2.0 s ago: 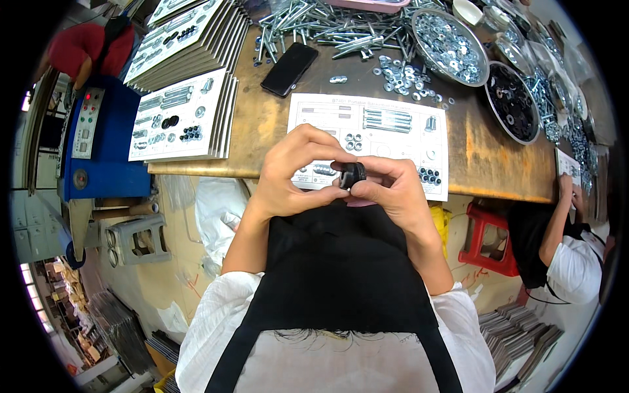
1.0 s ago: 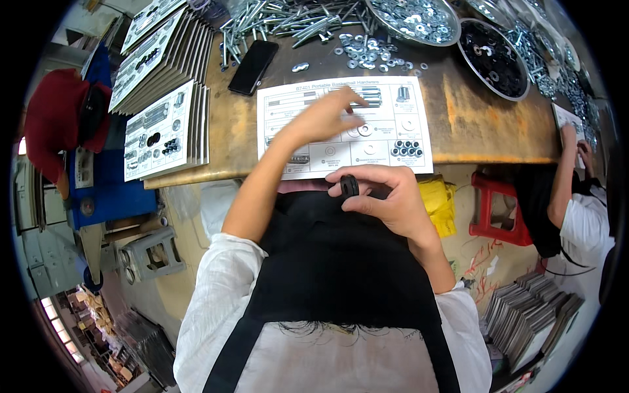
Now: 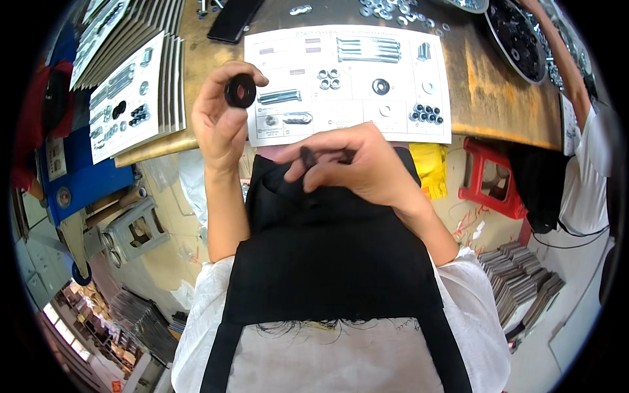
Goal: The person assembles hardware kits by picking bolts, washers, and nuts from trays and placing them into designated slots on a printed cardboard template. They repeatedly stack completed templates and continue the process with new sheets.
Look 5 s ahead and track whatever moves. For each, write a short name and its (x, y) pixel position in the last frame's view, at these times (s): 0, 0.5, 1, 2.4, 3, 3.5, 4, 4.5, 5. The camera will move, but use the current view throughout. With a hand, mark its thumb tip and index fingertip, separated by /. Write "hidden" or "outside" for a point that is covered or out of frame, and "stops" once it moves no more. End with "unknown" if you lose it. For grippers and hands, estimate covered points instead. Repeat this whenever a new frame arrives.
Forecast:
black plastic washer: (240, 90) (366, 88) stops
pair of long silver bolts: hidden hidden hidden hidden (224, 19) (230, 67) (229, 66) (290, 40) (291, 47)
left hand: (244, 115)/(247, 66) (356, 90)/(361, 78) (336, 82)/(341, 57) outside (214, 30)/(211, 31) (226, 82)/(220, 80) (220, 86)/(217, 81) (275, 52)/(278, 43) (272, 53)/(273, 38)
right hand: (299, 174)/(285, 159) (304, 165)/(290, 152) (408, 73)/(403, 58) (461, 76)/(455, 70) (382, 45)/(374, 42) outside outside outside (363, 15)/(368, 12)

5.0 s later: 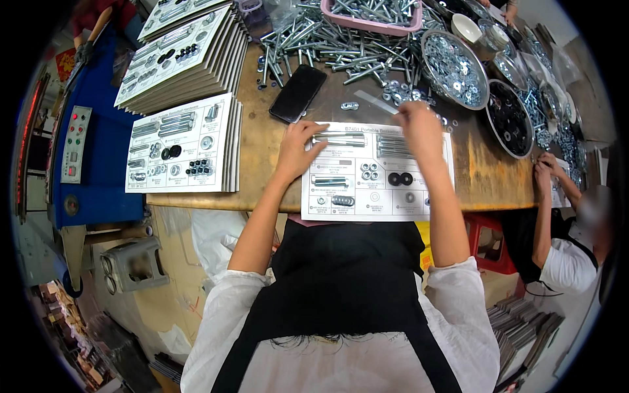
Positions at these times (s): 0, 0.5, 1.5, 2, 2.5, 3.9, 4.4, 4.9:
long silver bolt: (377, 102) (344, 125) (338, 135) stops
left hand: (322, 139)/(324, 127) (320, 138)/(320, 128) (318, 142)/(319, 122) (290, 155)/(291, 143) (293, 131)/(293, 110) (313, 194)/(311, 187) (270, 186)/(274, 186) (273, 177)/(273, 177)
right hand: (397, 117)/(400, 113) (370, 130)/(373, 127) (387, 91)/(384, 85) (400, 14)/(403, 13) (357, 52)/(357, 55) (430, 143)/(421, 136) (431, 74)/(436, 75) (428, 75)/(427, 83)

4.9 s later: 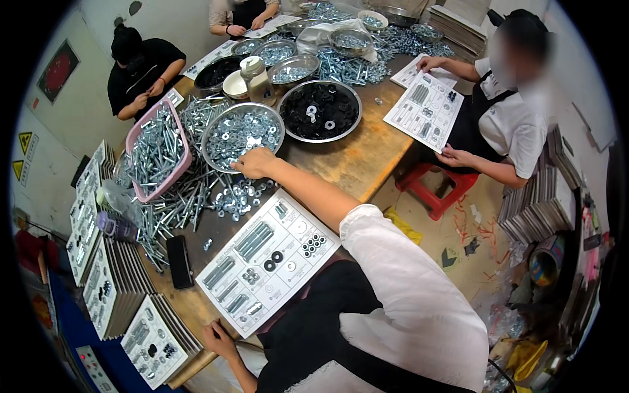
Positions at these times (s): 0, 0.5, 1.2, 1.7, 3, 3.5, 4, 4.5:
bunch of silver washers: hidden hidden (255, 140) (258, 133) (258, 184) (263, 250) (255, 279) (247, 287)
left hand: (213, 324)/(216, 322) (212, 324)/(214, 323) (213, 327)/(215, 326) (211, 325)/(214, 326) (213, 288)/(215, 280) (254, 253)/(243, 238) (247, 286)/(235, 275) (247, 292)/(231, 287)
right hand: (233, 166)/(244, 166) (239, 135)/(238, 145) (244, 131)/(247, 138) (251, 125)/(248, 121) (246, 167)/(230, 167) (244, 232)/(226, 237) (239, 262)/(224, 269) (235, 268)/(217, 267)

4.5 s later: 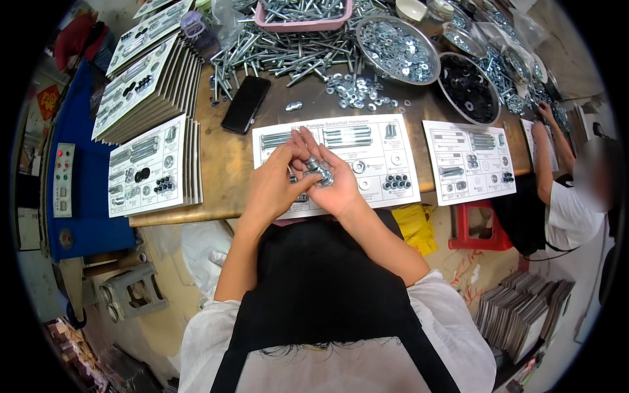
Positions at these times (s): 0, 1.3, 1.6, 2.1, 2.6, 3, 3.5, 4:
bunch of silver washers: (318, 172) (313, 209) (322, 232) (315, 213) (334, 208) (334, 215) (337, 209) (382, 183)
left hand: (317, 177)/(303, 159) (308, 225)/(320, 197) (309, 257)/(328, 224) (302, 231)/(324, 189) (318, 213)/(315, 200) (319, 224)/(311, 208) (322, 216)/(327, 197) (316, 187)/(315, 174)
right hand: (321, 145)/(302, 130) (322, 221)/(317, 219) (330, 254)/(313, 235) (312, 231)/(307, 215) (322, 223)/(318, 200) (322, 231)/(318, 208) (328, 223)/(324, 203) (373, 189)/(361, 184)

